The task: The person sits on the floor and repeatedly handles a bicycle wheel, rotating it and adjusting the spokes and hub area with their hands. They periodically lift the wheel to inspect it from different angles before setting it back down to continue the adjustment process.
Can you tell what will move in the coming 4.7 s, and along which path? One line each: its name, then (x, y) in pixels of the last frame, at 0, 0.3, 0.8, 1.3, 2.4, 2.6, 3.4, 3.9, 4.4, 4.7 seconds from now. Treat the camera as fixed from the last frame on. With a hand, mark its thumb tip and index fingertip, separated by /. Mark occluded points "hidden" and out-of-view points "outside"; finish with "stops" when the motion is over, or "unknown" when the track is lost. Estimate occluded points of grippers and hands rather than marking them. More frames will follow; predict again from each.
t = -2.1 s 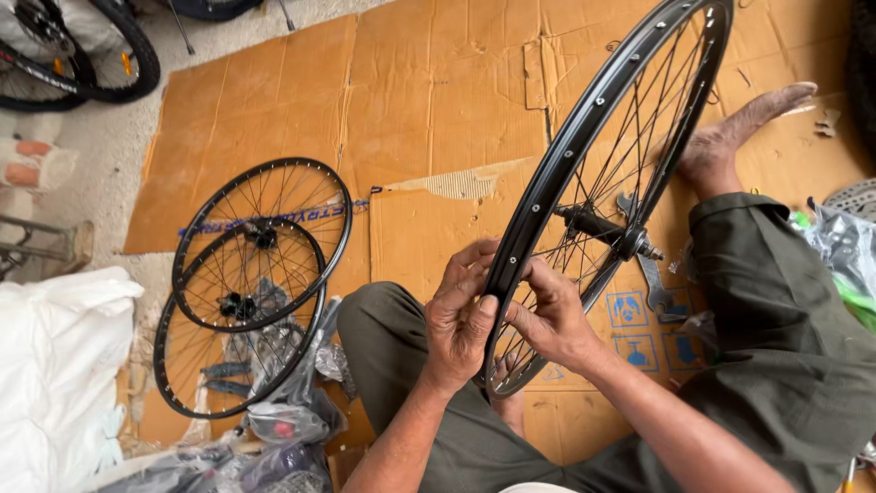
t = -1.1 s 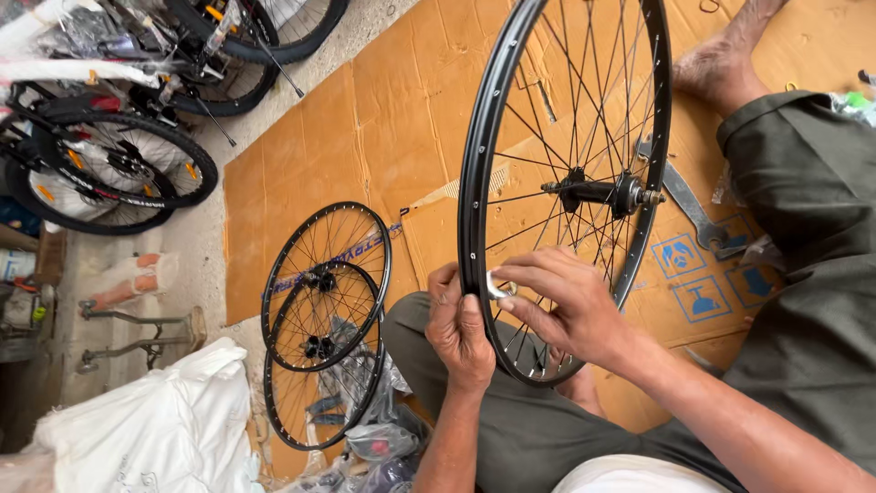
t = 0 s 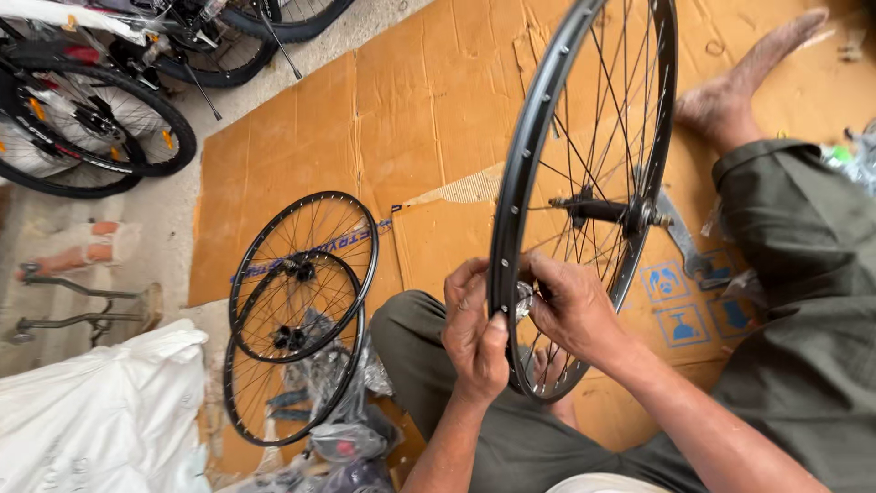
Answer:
black spoked bicycle wheel: (589, 192) (550, 191) (525, 190) (511, 194) (513, 206) (519, 229) (519, 227) (499, 232) (503, 227) (516, 219)
small round metal spoke wrench: (524, 297) (537, 282) hidden hidden (537, 246) hidden hidden hidden hidden hidden
left hand: (498, 317)/(500, 273) (489, 305)/(482, 266) (487, 300)/(472, 260) (476, 297)/(464, 281) (484, 293)/(490, 277) (489, 295)/(488, 261) (466, 300)/(459, 264) (462, 295)/(450, 261) (471, 294)/(460, 263) (476, 293)/(466, 261)
right hand: (532, 297)/(519, 276) (523, 299)/(533, 269) (544, 271)/(552, 255) (550, 266)/(543, 257) (538, 256)/(541, 235) (527, 291)/(526, 264) (507, 270)/(504, 262) (525, 282)/(528, 266) (519, 258)/(525, 264) (514, 270)/(506, 248)

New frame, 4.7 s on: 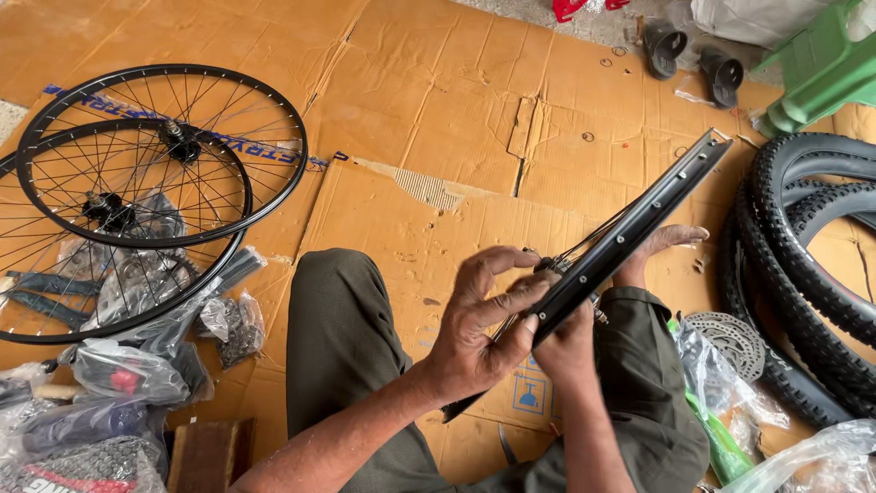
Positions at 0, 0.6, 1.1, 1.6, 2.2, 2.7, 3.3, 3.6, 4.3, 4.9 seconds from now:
black spoked bicycle wheel: (586, 274) (585, 276) (587, 276) (589, 281) (599, 278) (625, 292) (646, 296) (640, 306) (654, 307) (626, 301)
small round metal spoke wrench: hidden hidden hidden hidden hidden hidden (577, 337) (578, 347) (558, 338) hidden
left hand: (533, 321)/(552, 288) (532, 325)/(538, 303) (534, 323)/(548, 296) (536, 326)/(545, 287) (531, 323)/(542, 296) (531, 334)/(547, 298) (511, 350)/(522, 326) (519, 327)/(538, 304) (530, 333)/(549, 307) (542, 338)/(565, 299)
right hand: (525, 309)/(530, 286) (548, 323)/(547, 291) (532, 322)/(534, 297) (538, 312)/(552, 308) (502, 317)/(501, 305) (506, 333)/(524, 306) (563, 351)/(581, 335) (564, 358)/(596, 334) (547, 366)/(569, 357) (538, 367)/(555, 322)

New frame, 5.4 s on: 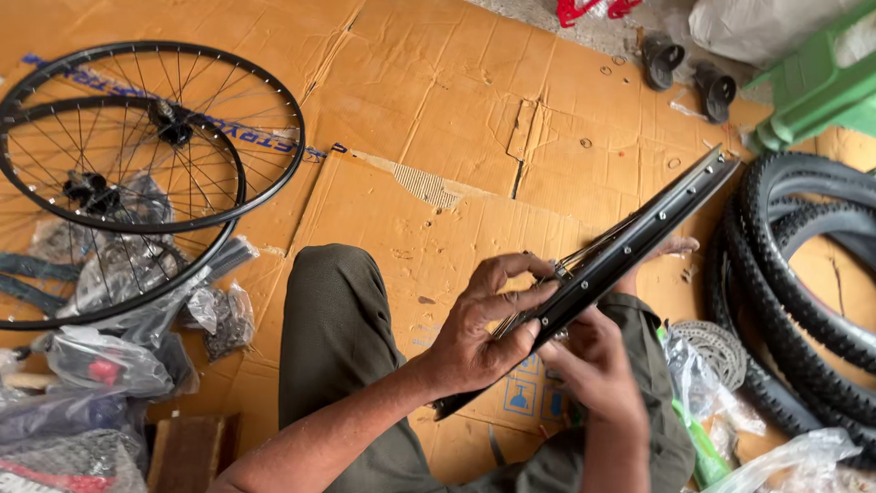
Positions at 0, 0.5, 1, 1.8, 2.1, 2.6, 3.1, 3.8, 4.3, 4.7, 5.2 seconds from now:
left hand: (535, 327)/(561, 290) (538, 331)/(563, 292) (537, 331)/(561, 296) (526, 320)/(545, 290) (522, 328)/(540, 291) (514, 323)/(532, 290) (509, 318)/(524, 290) (516, 323)/(526, 290) (518, 325)/(536, 291) (528, 325)/(542, 296) (526, 322)/(533, 303)
right hand: (546, 346)/(551, 313) (568, 340)/(572, 326) (532, 318)/(542, 310) (563, 333)/(587, 318) (530, 308)/(514, 305) (492, 315)/(509, 276) (484, 317)/(486, 302) (505, 328)/(515, 306) (497, 319)/(510, 299) (528, 305)/(540, 298) (546, 329)/(578, 318)

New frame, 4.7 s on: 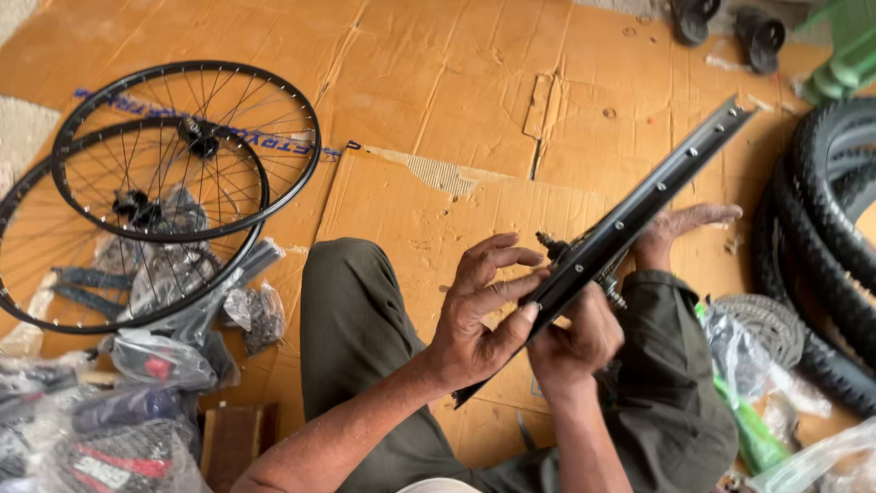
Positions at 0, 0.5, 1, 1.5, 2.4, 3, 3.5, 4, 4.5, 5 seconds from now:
black spoked bicycle wheel: (595, 256) (611, 255) (604, 263) (602, 255) (589, 269) (627, 286) (615, 275) (623, 269) (573, 265) (601, 278)
small round metal spoke wrench: hidden (576, 302) hidden hidden (594, 312) hidden hidden hidden (613, 281) (579, 318)
left hand: (537, 310)/(550, 280) (537, 306)/(545, 288) (552, 321)/(571, 283) (547, 314)/(563, 278) (506, 317)/(516, 296) (513, 302)/(515, 271) (519, 250)/(521, 234) (519, 236)/(535, 236) (498, 281)/(507, 259) (490, 272)/(501, 259)
right hand: (542, 289)/(553, 282) (561, 314)/(595, 301) (571, 302)/(586, 329) (543, 309)/(552, 298) (583, 324)/(603, 305) (568, 316)/(586, 314) (589, 310)/(600, 314) (584, 314)/(593, 322) (602, 299)/(607, 292) (569, 337)/(588, 315)

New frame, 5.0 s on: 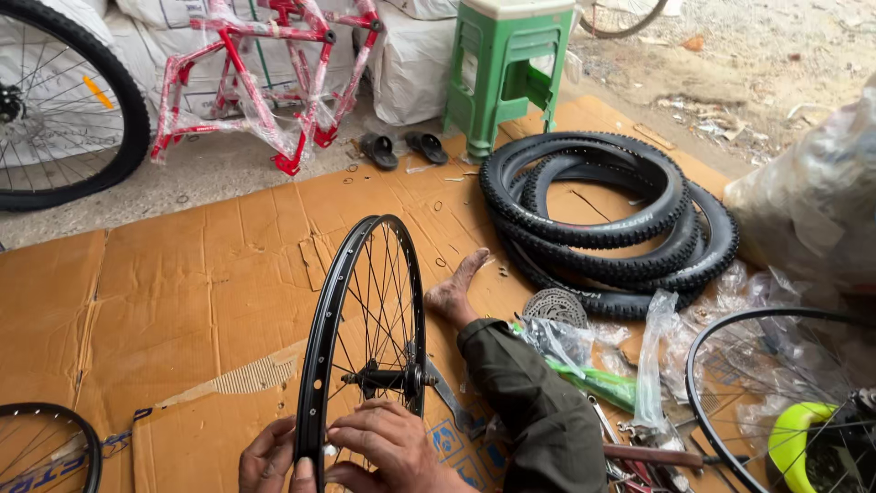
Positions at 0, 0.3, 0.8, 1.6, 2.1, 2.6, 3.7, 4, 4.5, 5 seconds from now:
black spoked bicycle wheel: (365, 378) (365, 375) (350, 394) (326, 395) (324, 399) (322, 401) (327, 394) (339, 390) (319, 391) (314, 395)
left hand: (294, 443)/(302, 420) (312, 455)/(309, 429) (299, 476)/(290, 438) (307, 474)/(299, 446) (286, 482)/(274, 444) (284, 490)/(270, 450) (283, 475)/(232, 434) (296, 482)/(296, 451) (298, 482)/(283, 439) (297, 474)/(280, 458)
right hand: (333, 470)/(339, 436) (323, 473)/(341, 447) (340, 474)/(321, 445) (333, 455)/(349, 447) (330, 436)/(320, 429) (315, 466)/(308, 448) (305, 462)/(305, 432) (319, 419)/(307, 401) (338, 434)/(337, 425) (338, 467)/(330, 437)

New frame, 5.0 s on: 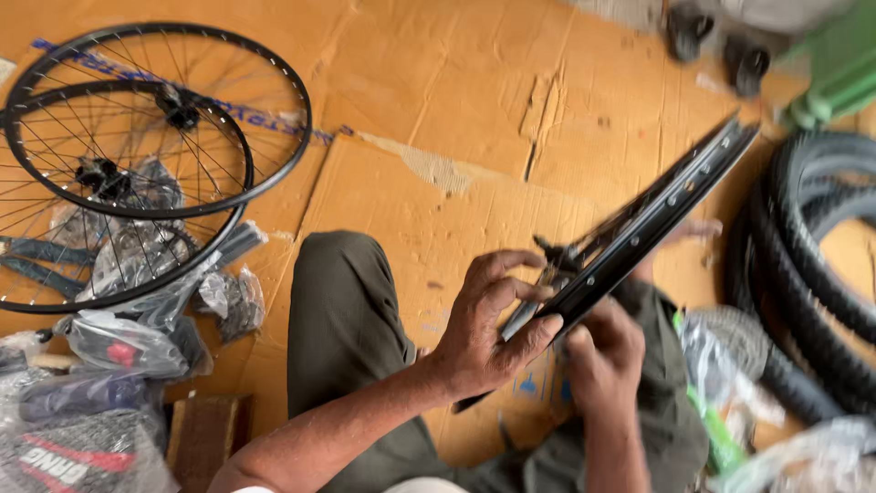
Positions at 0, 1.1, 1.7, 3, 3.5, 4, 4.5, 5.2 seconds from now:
black spoked bicycle wheel: (600, 264) (627, 253) (592, 279) (603, 272) (613, 271) (603, 275) (606, 277) (591, 266)
small round metal spoke wrench: hidden (595, 261) hidden hidden hidden hidden hidden (556, 315)
left hand: (556, 319)/(546, 292) (536, 301)/(552, 272) (545, 320)/(554, 276) (543, 320)/(551, 258) (525, 336)/(536, 305) (523, 335)/(542, 290) (528, 333)/(544, 285) (525, 320)/(552, 277)
right hand: (556, 333)/(561, 303) (590, 280)/(597, 271) (540, 305)/(558, 283) (536, 309)/(549, 279) (557, 317)/(563, 301) (545, 301)/(532, 280) (544, 295)/(539, 275) (551, 317)/(556, 293)

